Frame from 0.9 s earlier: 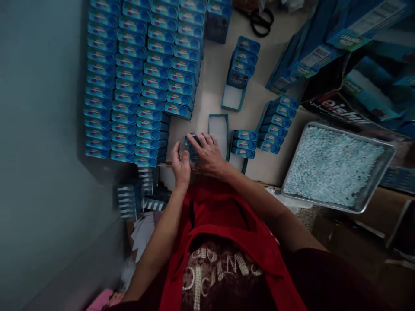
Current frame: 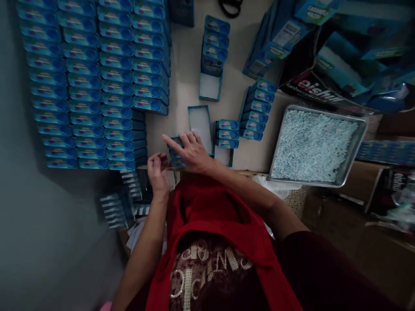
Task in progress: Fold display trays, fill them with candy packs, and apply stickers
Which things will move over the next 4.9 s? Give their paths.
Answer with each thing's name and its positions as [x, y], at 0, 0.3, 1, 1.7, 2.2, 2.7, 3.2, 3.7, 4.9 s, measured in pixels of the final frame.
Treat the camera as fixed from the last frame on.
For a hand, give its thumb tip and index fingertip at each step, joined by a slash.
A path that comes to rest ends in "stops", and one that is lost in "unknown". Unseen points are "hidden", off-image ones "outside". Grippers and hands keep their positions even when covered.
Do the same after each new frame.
teal display tray: [200, 128] [200, 128] [200, 128] [200, 128] [200, 128] [194, 130] [185, 124] stops
bunch of blue candy packs: [177, 152] [221, 171] [228, 151] [225, 155] stops
bunch of blue candy packs: [148, 92] [148, 92] [148, 92] [147, 92] [190, 91] [200, 81] [209, 72] stops
bunch of blue candy packs: hidden hidden hidden [146, 50] [146, 50] [146, 50] [149, 48] [146, 53] [188, 104]
right hand: [176, 161]/[165, 138] [220, 183]/[212, 172] [222, 166]/[221, 145] [149, 105]/[142, 76] [189, 106]/[181, 73] unknown

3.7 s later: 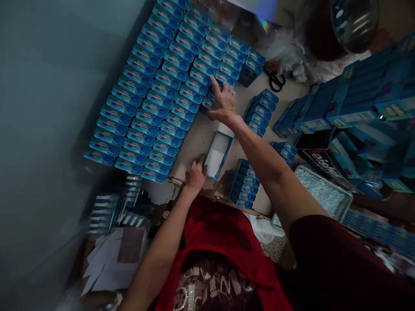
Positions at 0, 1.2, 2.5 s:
teal display tray: [217, 155] [218, 155] [223, 164]
bunch of blue candy packs: [215, 98] [229, 141] [229, 141]
bunch of blue candy packs: [227, 74] [228, 73] [222, 172]
left hand: [205, 166]/[203, 155] [200, 171]/[198, 163] [215, 186]/[214, 165]
right hand: [205, 101]/[216, 79] [214, 88]/[224, 62] [216, 176]/[216, 159]

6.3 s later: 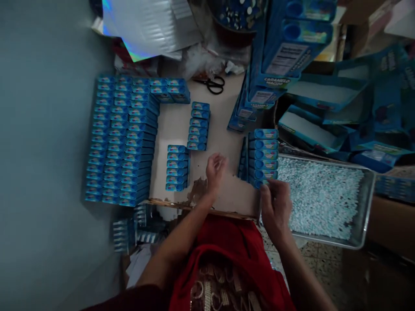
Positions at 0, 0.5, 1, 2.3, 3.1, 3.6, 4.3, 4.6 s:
teal display tray: [198, 130] [200, 132] [258, 171] [300, 177] hidden hidden hidden hidden
teal display tray: [178, 168] [178, 168] [178, 168] [237, 191] [310, 161] stops
teal display tray: hidden hidden hidden hidden [355, 95] [386, 93] [172, 163] [169, 148]
teal display tray: hidden hidden hidden hidden outside outside [205, 116] [199, 111]
bunch of blue candy packs: [197, 137] [199, 140] [271, 184] [309, 196] hidden hidden hidden hidden
bunch of blue candy packs: [177, 156] [177, 156] [177, 156] [222, 153] [333, 130] [333, 130] hidden hidden
bunch of blue candy packs: [175, 180] [175, 180] [175, 180] [268, 221] [341, 198] [341, 198] hidden hidden
left hand: [226, 155]/[220, 152] [192, 137]/[196, 139] [255, 134]/[245, 127] [237, 155]/[220, 137] outside/[410, 75] outside/[399, 74] [176, 193]/[182, 192] [169, 170]/[175, 170]
right hand: [261, 183]/[265, 180] [191, 102]/[201, 108] [294, 193]/[286, 178] [290, 241]/[288, 211] [404, 147]/outside [406, 129]/[414, 124] [195, 147]/[193, 138] [194, 129]/[203, 129]

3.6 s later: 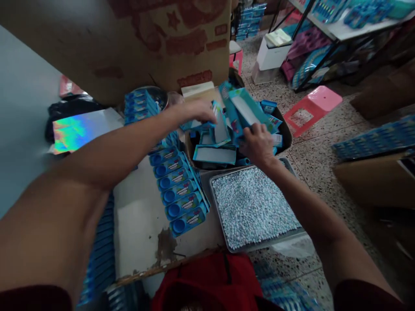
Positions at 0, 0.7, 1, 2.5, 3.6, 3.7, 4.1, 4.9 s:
teal display tray: [219, 126] [123, 230] [125, 215] [121, 221] stops
teal display tray: [246, 112] [134, 179] [137, 174] [154, 234] [154, 234] [154, 234] [154, 234] [130, 249]
teal display tray: hidden hidden hidden [139, 191] [131, 195] stops
teal display tray: hidden hidden hidden [165, 149] hidden hidden [154, 183] [143, 185]
left hand: [216, 124]/[208, 121] [126, 261]/[136, 255] [125, 237]/[133, 234] [136, 213]/[142, 213] unknown
right hand: [241, 138]/[243, 134] [130, 208]/[126, 201] [134, 191]/[142, 188] [153, 167]/[158, 156] [174, 232]/[173, 221] [175, 234]/[173, 221] [180, 225]/[178, 216] [112, 245]/[111, 239]

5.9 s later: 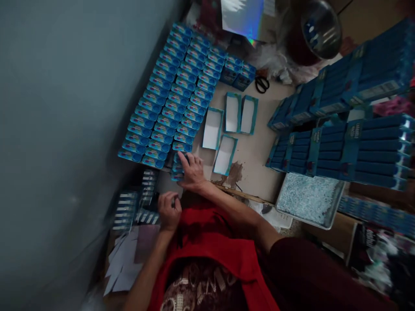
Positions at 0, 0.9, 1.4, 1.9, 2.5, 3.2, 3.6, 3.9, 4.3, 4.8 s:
teal display tray: [212, 129] [212, 129] [212, 129] [212, 129] [212, 129] [212, 129] [212, 129] [212, 129] [212, 129] [206, 155]
teal display tray: [225, 155] [225, 155] [225, 155] [225, 155] [231, 165] [234, 157] [241, 161] [257, 160] [264, 152] [264, 152]
bunch of blue candy packs: [180, 167] [237, 145] [235, 146] [235, 146] [235, 146] [238, 144] [252, 154] [258, 147] [273, 142] [273, 142]
bunch of blue candy packs: [184, 140] [184, 140] [185, 139] [182, 139] [230, 170] [235, 162] [237, 161] [264, 167] [270, 159] [270, 159]
left hand: [176, 194]/[178, 192] [195, 155]/[194, 147] [180, 141]/[183, 132] [176, 142]/[172, 134] [229, 178]/[223, 164] [238, 158]/[225, 143] [226, 168]/[224, 171] [264, 156]/[253, 149] [252, 154]/[250, 145] [202, 170]/[206, 170]
right hand: [178, 179]/[180, 153] [213, 157]/[219, 137] [181, 147]/[188, 128] [179, 149]/[183, 129] [226, 179]/[228, 167] [248, 147]/[248, 138] [249, 159]/[249, 146] [262, 174]/[267, 168] [266, 167]/[268, 163] [188, 126]/[198, 108]

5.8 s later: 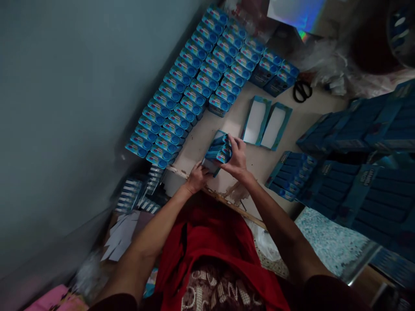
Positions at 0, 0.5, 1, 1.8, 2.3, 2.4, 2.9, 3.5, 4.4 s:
teal display tray: [213, 161] [215, 159] [216, 158] [214, 164] [218, 162] [220, 160] [219, 156] [223, 159] [223, 155]
bunch of blue candy packs: [222, 99] [222, 99] [223, 97] [214, 170] [213, 169] [215, 169] [213, 161] [216, 165] [219, 161]
left hand: [208, 176]/[212, 178] [212, 177]/[215, 175] [202, 171]/[205, 165] [198, 182]/[196, 166] [207, 167]/[209, 157] [210, 168]/[211, 159] [209, 158]/[208, 152] [226, 154]/[213, 144] [225, 154]/[213, 145]
right hand: [215, 157]/[229, 132] [213, 147]/[225, 121] [213, 103]/[232, 81] [204, 187]/[205, 173] [205, 177]/[206, 162] [207, 178]/[208, 163] [207, 173]/[212, 153] [253, 161]/[262, 149] [224, 83]/[237, 63]

